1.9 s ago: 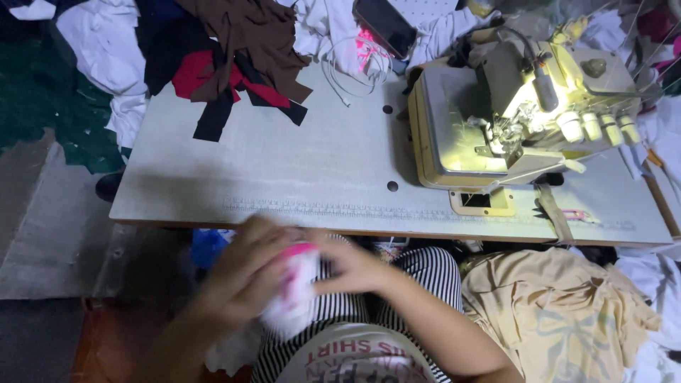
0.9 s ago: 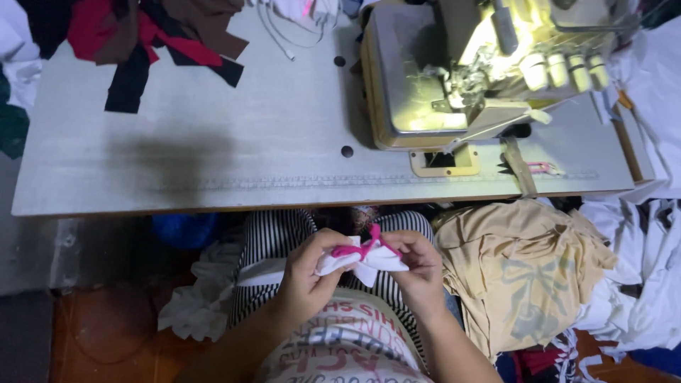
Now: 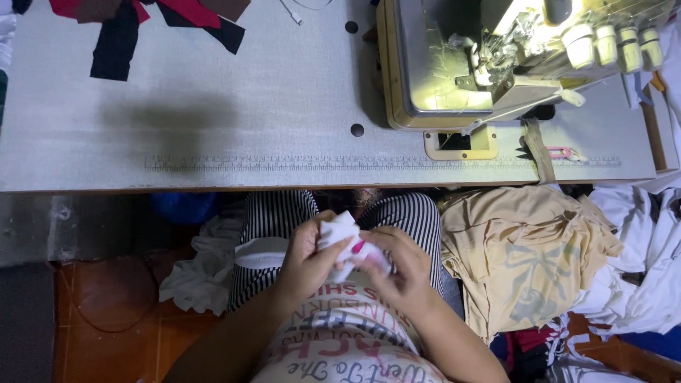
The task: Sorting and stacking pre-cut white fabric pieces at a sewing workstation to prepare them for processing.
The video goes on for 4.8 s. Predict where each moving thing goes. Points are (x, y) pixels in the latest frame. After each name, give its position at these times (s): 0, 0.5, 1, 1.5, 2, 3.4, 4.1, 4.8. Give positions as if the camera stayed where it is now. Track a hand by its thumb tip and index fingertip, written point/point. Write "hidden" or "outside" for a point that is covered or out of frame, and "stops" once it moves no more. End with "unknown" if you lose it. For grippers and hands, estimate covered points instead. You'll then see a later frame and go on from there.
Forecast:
pink fabric tie: (360, 248) (371, 246) (362, 247) (371, 247) (365, 260) (363, 234) (399, 250) (389, 240)
white fabric piece: (344, 239) (356, 246) (346, 233) (345, 222) (355, 216) (413, 223) (447, 237) (374, 249)
left hand: (350, 235)/(348, 233) (374, 261)/(367, 232) (349, 252)/(352, 238) (361, 257)/(362, 250) (357, 248)/(354, 241) (330, 243)/(354, 242) (368, 258)/(371, 258) (372, 255)/(375, 255)
right hand: (351, 272)/(361, 238) (383, 231)/(376, 227) (366, 257)/(370, 224) (378, 252)/(377, 247) (376, 259)/(372, 253) (482, 201)/(481, 197) (493, 206)/(491, 202) (400, 236)/(402, 227)

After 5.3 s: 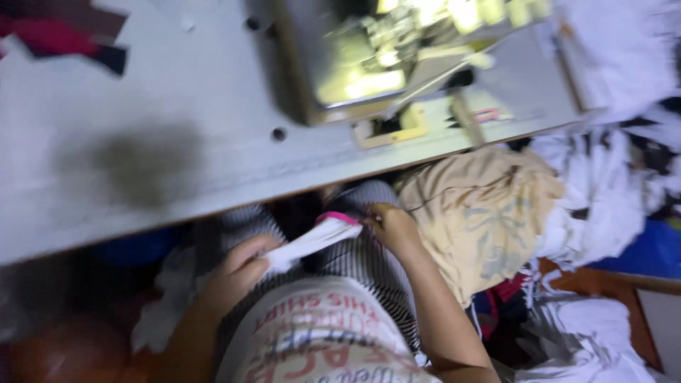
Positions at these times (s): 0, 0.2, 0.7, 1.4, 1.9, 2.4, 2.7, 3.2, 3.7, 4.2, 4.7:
pink fabric tie: (338, 217) (310, 214) hidden hidden hidden hidden hidden hidden hidden hidden hidden
pink thread snips: (483, 115) (483, 115) (497, 125) hidden hidden hidden hidden hidden (166, 256) (146, 269) outside
white fabric piece: (311, 242) (284, 245) (231, 252) (218, 288) (122, 367) (89, 320) (156, 225) (111, 137) (124, 136) stops
white fabric piece: hidden hidden hidden hidden hidden hidden hidden (111, 261) (119, 272) (143, 285) (121, 144)
left hand: (268, 260)/(277, 242) (248, 267)/(250, 276) (211, 258)/(206, 263) (209, 302)/(222, 314) (118, 363)/(128, 375) outside (56, 358)/(71, 338) (105, 276)/(113, 265) (112, 282)/(134, 277) (145, 302)/(157, 299) (96, 330)/(109, 321)
right hand: (370, 215)/(368, 200) (441, 166)/(440, 170) (494, 133)/(500, 128) (220, 271)/(201, 268) (172, 332)/(140, 309) (228, 232)/(222, 225) (202, 140)/(209, 138) (213, 52)/(217, 25) (160, 237)/(159, 256) (146, 289)/(138, 268) outside

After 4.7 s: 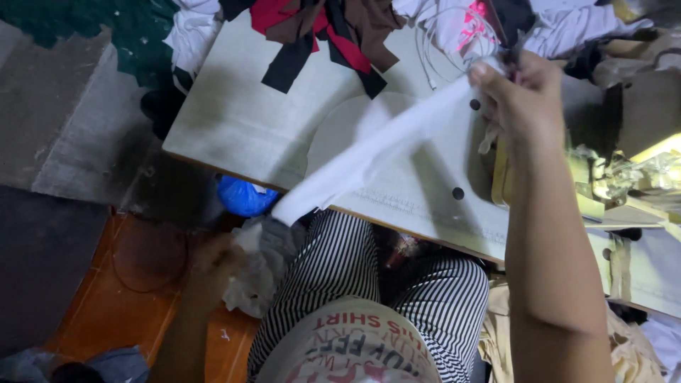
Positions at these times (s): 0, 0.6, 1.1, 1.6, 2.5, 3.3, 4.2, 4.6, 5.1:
pink thread snips: (515, 70) (349, 242) (337, 228) (335, 229) (333, 232) (472, 41) (326, 228) (505, 81) (425, 159)
white fabric piece: hidden (302, 231) (299, 239) (387, 120) (379, 149) (379, 149) hidden hidden hidden
white fabric piece: hidden hidden hidden (252, 227) (287, 267) (364, 132) (354, 146) (354, 146) hidden
white fabric piece: hidden hidden hidden hidden hidden (239, 252) (296, 254) (381, 188) (362, 150)
white fabric piece: hidden hidden hidden hidden hidden hidden hidden (252, 281) (301, 248)
left hand: (243, 256)/(251, 255) (301, 243)/(304, 244) (304, 244)/(307, 249) (235, 252)/(235, 246) (289, 271)/(301, 260) (237, 259)/(243, 263) (290, 259)/(304, 259) (243, 279)/(249, 281) (296, 246)/(305, 251)
right hand: (475, 69)/(486, 72) (341, 233)/(332, 244) (315, 229)/(321, 238) outside (326, 219)/(315, 235) (434, 53)/(443, 39) (317, 229)/(315, 238) (455, 95)/(463, 101) (407, 150)/(408, 154)

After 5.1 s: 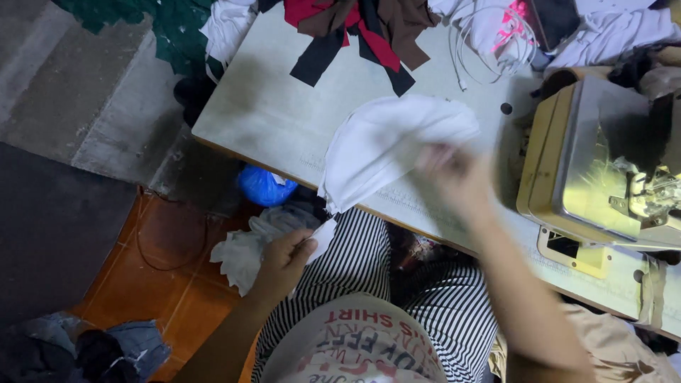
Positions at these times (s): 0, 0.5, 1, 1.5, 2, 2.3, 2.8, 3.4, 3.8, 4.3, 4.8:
pink thread snips: (451, 161) (344, 228) (486, 103) (443, 148) (342, 232) (356, 235) (521, 39) (347, 230) (370, 214) (492, 60) (345, 228)
white fabric piece: (320, 240) (323, 250) (393, 204) (446, 154) (457, 146) (457, 146) (457, 146) hidden hidden hidden hidden
white fabric piece: hidden hidden hidden (327, 244) (329, 248) (341, 255) (395, 122) (400, 138) (400, 138) hidden hidden
white fabric piece: hidden hidden hidden hidden hidden hidden (279, 234) (324, 246) (334, 251) (384, 138) (394, 147)
white fabric piece: hidden hidden hidden hidden hidden hidden hidden hidden hidden (287, 238) (321, 248)
left hand: (313, 239)/(321, 244) (309, 247)/(317, 260) (268, 267)/(269, 272) (312, 238)/(309, 235) (314, 247)/(310, 244) (320, 258)/(317, 248) (272, 242)/(280, 233) (318, 250)/(318, 263) (304, 263)/(314, 256) (270, 250)/(272, 236) (315, 253)/(306, 269)
right hand: (433, 150)/(434, 155) (343, 226)/(337, 240) (446, 116)/(449, 120) (428, 146)/(427, 141) (342, 227)/(337, 243) (353, 235)/(346, 234) (500, 40)/(500, 46) (341, 222)/(337, 239) (373, 221)/(362, 216) (470, 65)/(491, 64) (344, 227)/(335, 239)

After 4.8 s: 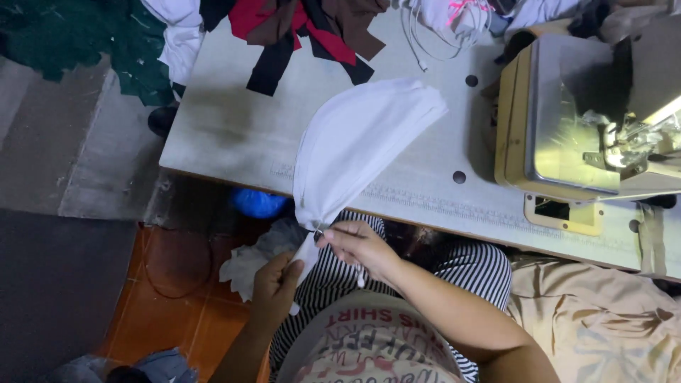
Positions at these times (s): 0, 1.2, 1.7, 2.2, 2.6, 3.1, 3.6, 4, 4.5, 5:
pink thread snips: (328, 233) (425, 115) (336, 224) (385, 109) (430, 85) (326, 229) (392, 121) (461, 8) (327, 234) (324, 241)
white fabric piece: (304, 259) (355, 154) (363, 144) hidden hidden hidden hidden hidden hidden hidden
white fabric piece: hidden (294, 283) (292, 277) (312, 207) (343, 152) (357, 135) (357, 135) hidden hidden hidden
white fabric piece: hidden hidden hidden hidden (310, 256) (301, 260) (315, 243) (349, 126) (358, 138) (358, 138)
white fabric piece: hidden hidden hidden hidden hidden hidden hidden (262, 245) (298, 259) (302, 269)
left hand: (301, 263)/(296, 281) (295, 273)/(304, 266) (293, 275)/(303, 259) (268, 279)/(276, 274) (301, 252)/(305, 258) (299, 259)/(309, 261) (293, 270)/(300, 271) (253, 254)/(258, 249) (293, 265)/(302, 267) (300, 271)/(311, 267)
right hand: (327, 233)/(320, 245) (405, 120)/(406, 108) (329, 214)/(325, 234) (363, 130)/(360, 117) (423, 91)/(417, 81) (320, 227)/(317, 242) (356, 181)/(351, 183) (431, 26)/(434, 23) (328, 235)/(320, 246) (312, 247)/(310, 248)

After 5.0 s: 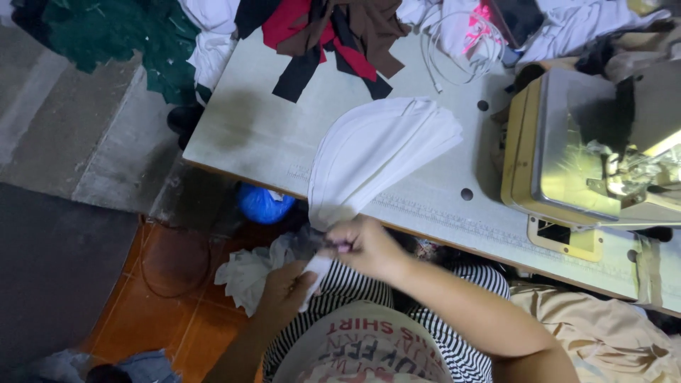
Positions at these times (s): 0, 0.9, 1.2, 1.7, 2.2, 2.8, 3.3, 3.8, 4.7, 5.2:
pink thread snips: (338, 247) (351, 248) (335, 238) (401, 167) (471, 92) (337, 235) (398, 181) (455, 130) (364, 209) (502, 6)
white fabric piece: (316, 271) (374, 154) (374, 154) (374, 154) hidden hidden hidden hidden hidden hidden
white fabric piece: hidden (303, 251) (306, 256) (412, 204) (365, 159) (357, 150) (357, 150) hidden hidden hidden
white fabric piece: hidden hidden hidden (290, 265) (303, 253) (304, 263) (389, 177) (361, 158) (331, 169) (331, 169)
white fabric piece: hidden hidden hidden hidden hidden hidden (286, 260) (323, 248) (334, 253) (352, 125)
left hand: (311, 275)/(320, 272) (313, 261)/(327, 261) (313, 266)/(323, 268) (290, 265)/(295, 269) (295, 259)/(301, 265) (297, 271)/(311, 262) (276, 266)/(281, 265) (316, 253)/(318, 261) (318, 259)/(319, 269) (262, 229)/(275, 240)
right hand: (326, 252)/(325, 252) (353, 242)/(342, 249) (335, 237)/(331, 254) (502, 147)/(540, 141) (477, 102)/(461, 96) (338, 227)/(330, 243) (510, 88)/(495, 93) (439, 129)/(444, 123) (358, 207)/(354, 197) (475, 18)/(474, 19)

